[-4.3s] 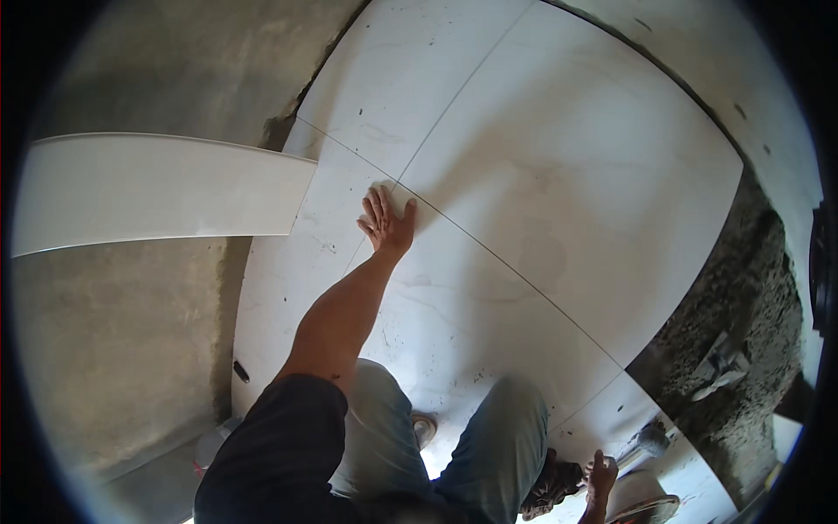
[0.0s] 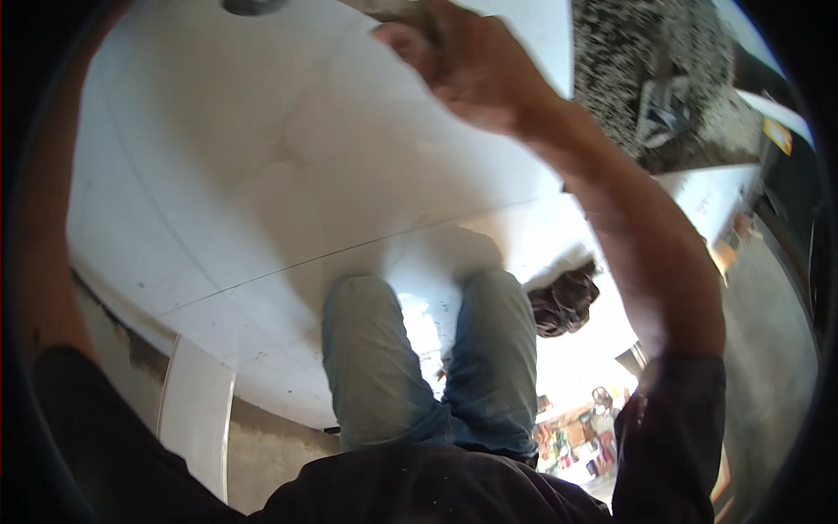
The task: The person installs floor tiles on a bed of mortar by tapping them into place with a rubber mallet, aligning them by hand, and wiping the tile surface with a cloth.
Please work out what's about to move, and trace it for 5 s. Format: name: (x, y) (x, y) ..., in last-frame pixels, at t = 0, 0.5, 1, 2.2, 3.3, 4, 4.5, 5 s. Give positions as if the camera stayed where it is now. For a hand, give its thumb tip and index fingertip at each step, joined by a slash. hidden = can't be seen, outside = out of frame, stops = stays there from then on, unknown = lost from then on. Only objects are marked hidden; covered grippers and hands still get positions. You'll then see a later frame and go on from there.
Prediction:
rubber mallet with wooden handle: (354, 4) (421, 4) (531, 86) (577, 269) (630, 179) (643, 181) (643, 177) (649, 181)
right hand: (389, 25)/(427, 46) (429, 24)/(459, 38) (526, 145)/(533, 148) (549, 274)/(541, 281) (588, 165)/(575, 173) (604, 162)/(588, 160) (585, 158)/(573, 153) (588, 148)/(577, 141)

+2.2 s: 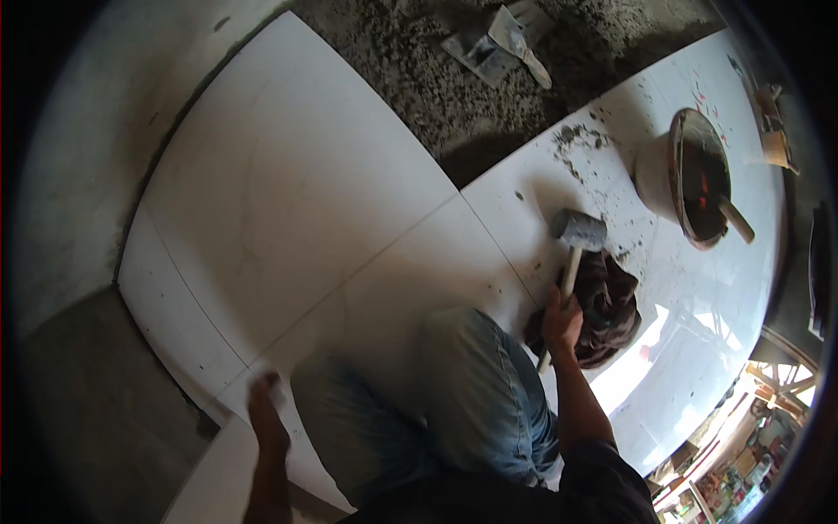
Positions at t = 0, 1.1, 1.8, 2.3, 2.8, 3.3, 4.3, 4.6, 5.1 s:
rubber mallet with wooden handle: (574, 262) (461, 118) (458, 105) (468, 103) (465, 99) (461, 112) (519, 247) stops
left hand: (264, 376)/(277, 371) (340, 63)/(339, 57) (338, 65)/(337, 57) (332, 66)/(332, 61) (330, 63)/(331, 58) (332, 65)/(335, 60) (288, 341)/(264, 321) (286, 373)/(255, 369) (284, 370)/(257, 369)
right hand: (554, 288)/(560, 302) (461, 146)/(478, 165) (466, 131)/(477, 144) (449, 143)/(460, 149) (436, 133)/(447, 137) (444, 142)/(459, 150) (450, 217)/(465, 178) (375, 298)/(369, 258) (346, 329)/(318, 306)

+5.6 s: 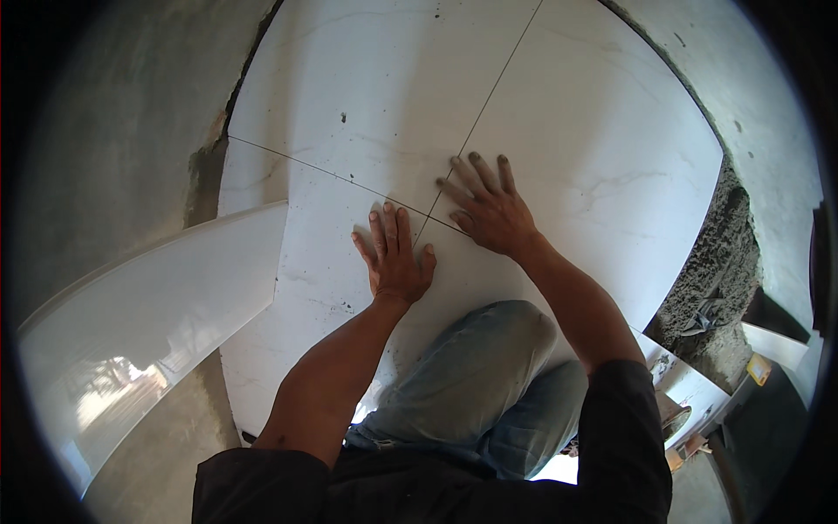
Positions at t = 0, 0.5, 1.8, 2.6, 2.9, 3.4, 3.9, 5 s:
rubber mallet with wooden handle: (657, 375) (657, 375) (657, 375) (657, 375) (657, 375) (657, 375) (657, 375) (630, 404)
left hand: (428, 249)/(397, 210) (430, 251)/(411, 211) (429, 248)/(421, 210) (426, 242)/(416, 205) (427, 240)/(417, 204) (460, 218)/(445, 173) (556, 38)/(533, 2) (553, 46)/(534, 9)
right hand: (456, 216)/(444, 184) (457, 229)/(443, 199) (592, 315)/(615, 303) (594, 315)/(617, 302) unknown

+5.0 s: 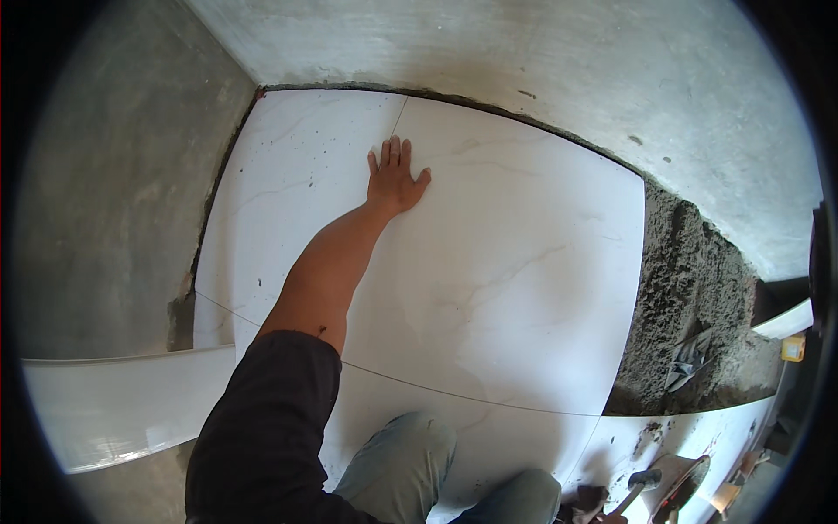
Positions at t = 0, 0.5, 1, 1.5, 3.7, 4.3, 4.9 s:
rubber mallet with wooden handle: (634, 493) (529, 160) (523, 152) (560, 134) (524, 188) (547, 189) (561, 203)
left hand: (438, 171)/(416, 141) (463, 149)/(447, 118) unknown
right hand: (605, 498)/(603, 500) (551, 217)/(546, 240) (543, 199)/(542, 228) (551, 193)/(544, 220) (562, 229)/(563, 260) (570, 242)/(571, 268) (580, 262)/(575, 291)

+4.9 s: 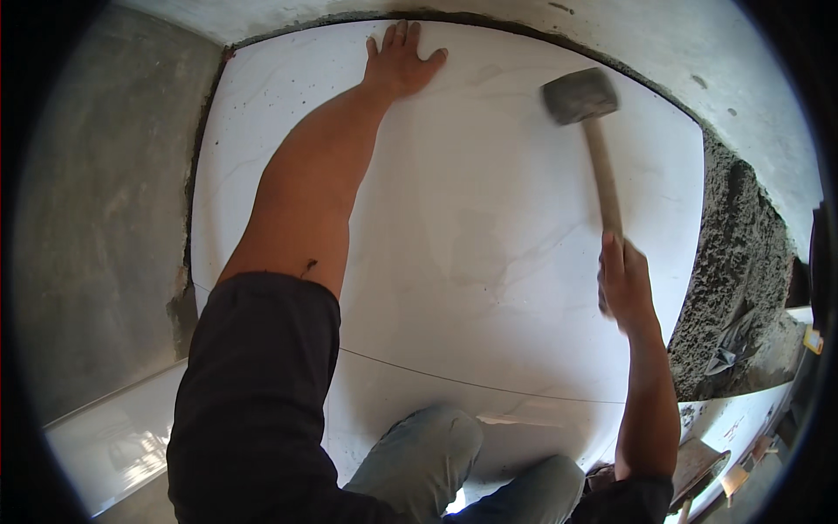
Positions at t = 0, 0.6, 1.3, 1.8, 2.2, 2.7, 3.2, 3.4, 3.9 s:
rubber mallet with wooden handle: (598, 157) (623, 338) (620, 346) (622, 373) (627, 397) (636, 436) stops
left hand: (443, 58)/(416, 26) (404, 142)/(377, 102) (409, 99)/(384, 69) (391, 214)/(362, 179) (369, 318)/(341, 286) (366, 376)/(342, 346) (373, 355)/(345, 325) (364, 354)/(334, 326) (371, 363)/(346, 335)
right hand: (616, 229)/(607, 265) (600, 410)/(586, 426) (588, 424)/(575, 436) (585, 447)/(570, 454) (586, 468)/(571, 471) (593, 486)/(578, 493) (598, 479)/(583, 488) stops

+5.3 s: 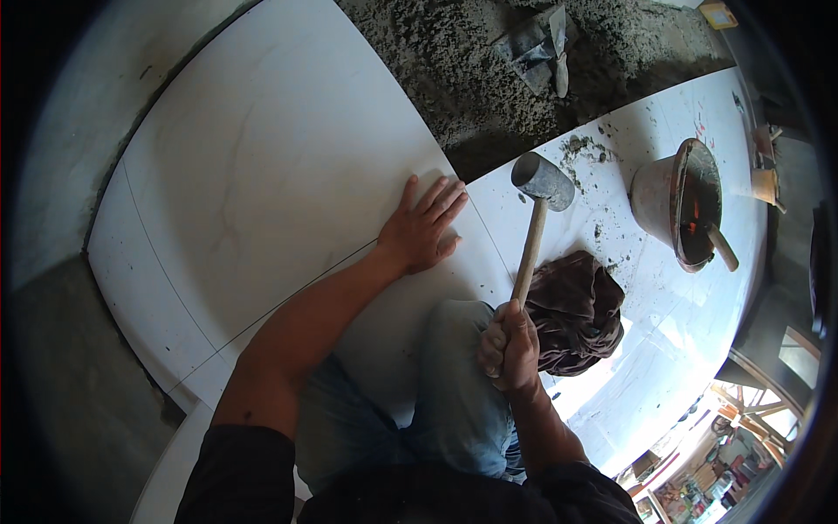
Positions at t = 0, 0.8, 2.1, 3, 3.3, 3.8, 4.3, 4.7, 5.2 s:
rubber mallet with wooden handle: (537, 225) (513, 117) (366, 112) (320, 121) (307, 108) (286, 93) (291, 97) (334, 59) (336, 63)
left hand: (456, 243)/(461, 199) (425, 210)/(426, 154) (306, 135)/(258, 143) (296, 153)/(254, 152) (296, 154)/(253, 152) (296, 153)/(254, 155) (302, 146)/(257, 151) stops
right hand: (521, 302)/(499, 319) (511, 180)/(512, 192) (377, 147)/(391, 163) (344, 169)/(364, 171) (330, 157)/(350, 164) (320, 135)/(340, 136) (323, 129)/(337, 134) (322, 91)/(329, 107) (321, 109)/(342, 134)

